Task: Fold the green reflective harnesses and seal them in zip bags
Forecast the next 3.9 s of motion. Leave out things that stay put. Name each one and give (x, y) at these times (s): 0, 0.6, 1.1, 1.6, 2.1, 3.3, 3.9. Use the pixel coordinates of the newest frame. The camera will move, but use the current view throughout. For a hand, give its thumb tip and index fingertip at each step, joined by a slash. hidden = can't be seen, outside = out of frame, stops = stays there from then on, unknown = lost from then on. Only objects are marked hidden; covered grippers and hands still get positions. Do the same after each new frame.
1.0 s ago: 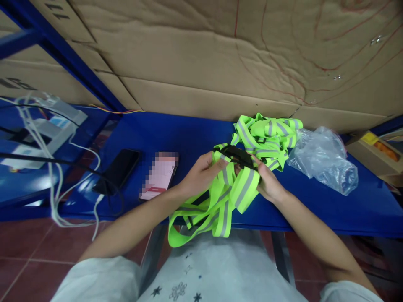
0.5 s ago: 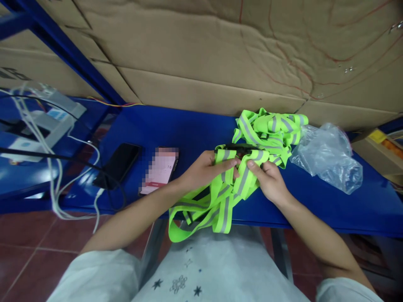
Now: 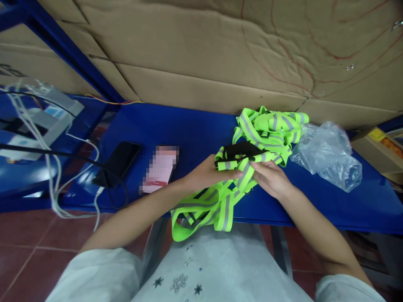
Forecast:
green reflective harness: (222, 190) (225, 191) (249, 167) (242, 168) (251, 163) (245, 173) (244, 170)
left hand: (245, 173)/(244, 163) (248, 181)/(247, 174) (278, 162)/(280, 143) (260, 160)/(260, 150) (246, 160)/(272, 155) (255, 157)/(260, 143) (263, 174)/(258, 167)
right hand: (251, 161)/(240, 162) (248, 167)/(244, 156) (276, 109)/(273, 81) (261, 116)/(258, 98) (277, 107)/(285, 80) (268, 110)/(269, 93) (257, 114)/(260, 108)

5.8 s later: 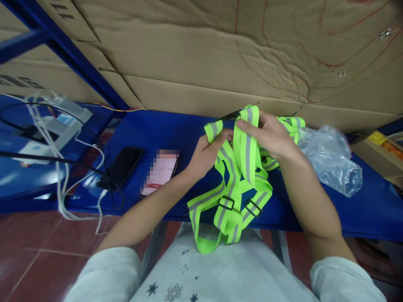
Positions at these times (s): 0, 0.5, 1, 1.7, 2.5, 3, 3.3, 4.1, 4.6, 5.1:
green reflective harness: (234, 178) (231, 182) (232, 186) (234, 188) (231, 189) (240, 186) (238, 185) (244, 175) (242, 174) (239, 178)
left hand: (230, 131)/(234, 135) (238, 141)/(236, 131) (247, 152)/(250, 148) (251, 160)/(251, 161) (250, 165)/(248, 166) (245, 164)/(251, 163) (250, 160)/(244, 155) (249, 157)/(245, 154) (240, 159)/(254, 159) (244, 176)/(243, 180)
right hand: (235, 123)/(237, 124) (229, 130)/(227, 136) (224, 139)/(230, 145) (234, 137)/(235, 138) (227, 157)/(223, 141) (229, 152)/(228, 140) (233, 144)/(232, 132) (245, 126)/(248, 118) (256, 128)/(254, 119) (248, 134)/(244, 126)

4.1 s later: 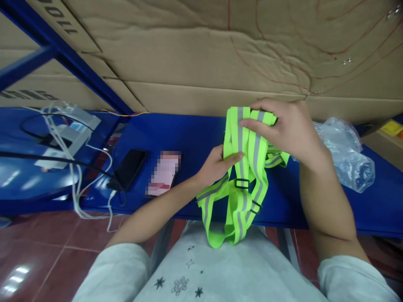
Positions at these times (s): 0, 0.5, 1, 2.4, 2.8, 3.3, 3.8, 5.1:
green reflective harness: (242, 172) (240, 172) (236, 175) (237, 178) (234, 176) (233, 172) (240, 168) (233, 174)
left hand: (247, 154)/(245, 151) (237, 156)/(253, 155) (241, 173)/(242, 177) (233, 144)/(222, 122) (237, 147)/(242, 147) (235, 181)/(252, 182) (230, 173)/(261, 181) (246, 167)/(257, 158)
right hand: (240, 123)/(244, 115) (251, 124)/(250, 115) (244, 131)/(240, 123) (232, 134)/(228, 120) (233, 133)/(227, 118) (244, 130)/(236, 114) (253, 123)/(246, 107) (233, 136)/(224, 121)

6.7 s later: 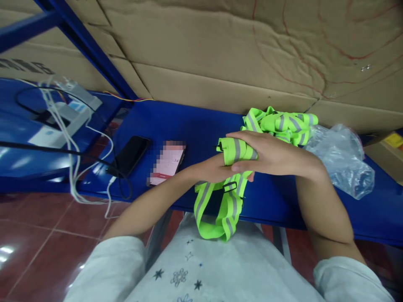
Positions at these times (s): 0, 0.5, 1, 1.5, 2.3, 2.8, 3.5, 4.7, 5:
green reflective harness: (232, 178) (238, 162) (239, 168) (237, 162) (248, 165) (249, 162) (243, 161) (237, 163) (252, 141)
left hand: (254, 168)/(257, 179) (255, 172)/(265, 169) (254, 181)/(268, 179) (255, 170)/(259, 170) (254, 191)/(266, 174) (253, 188)/(263, 181) (250, 185)/(264, 168) (248, 152)/(249, 153) (252, 151)/(245, 132)
right hand: (232, 162)/(222, 140) (238, 134)/(239, 139) (233, 132)/(230, 130) (239, 128)/(240, 135) (244, 151)/(254, 151) unknown

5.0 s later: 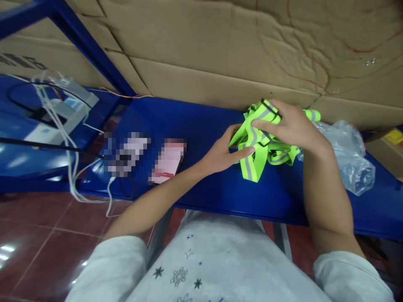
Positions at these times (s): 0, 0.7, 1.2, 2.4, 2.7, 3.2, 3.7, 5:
green reflective harness: (255, 138) (253, 133) (255, 133) (248, 137) (251, 139) (248, 135) (248, 136) (244, 142)
left hand: (255, 148)/(247, 130) (248, 144)/(237, 133) (250, 147)/(237, 125) (247, 136)/(236, 142) (247, 142)/(240, 146) (251, 156)/(238, 124) (252, 161)/(251, 133) (260, 176)/(262, 157)
right hand: (251, 125)/(253, 111) (252, 116)/(258, 111) (255, 116)/(262, 105) (240, 123)/(247, 100) (245, 116)/(249, 97) (243, 120)/(245, 99) (242, 128)/(240, 104) (232, 134)/(238, 103)

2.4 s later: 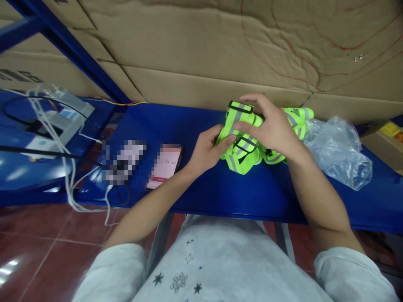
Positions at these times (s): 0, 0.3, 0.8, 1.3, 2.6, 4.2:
green reflective harness: (241, 138) (244, 140) (241, 136) (241, 137) (236, 143) (235, 143)
left hand: (239, 137)/(230, 144) (240, 143)/(234, 147) (245, 157)/(231, 125) (246, 162)/(244, 134) (254, 177)/(256, 157) unknown
right hand: (232, 125)/(238, 101) (236, 118)/(240, 98) (234, 122)/(235, 100) (232, 129)/(230, 105) (224, 136)/(228, 105) (231, 127)/(254, 139)

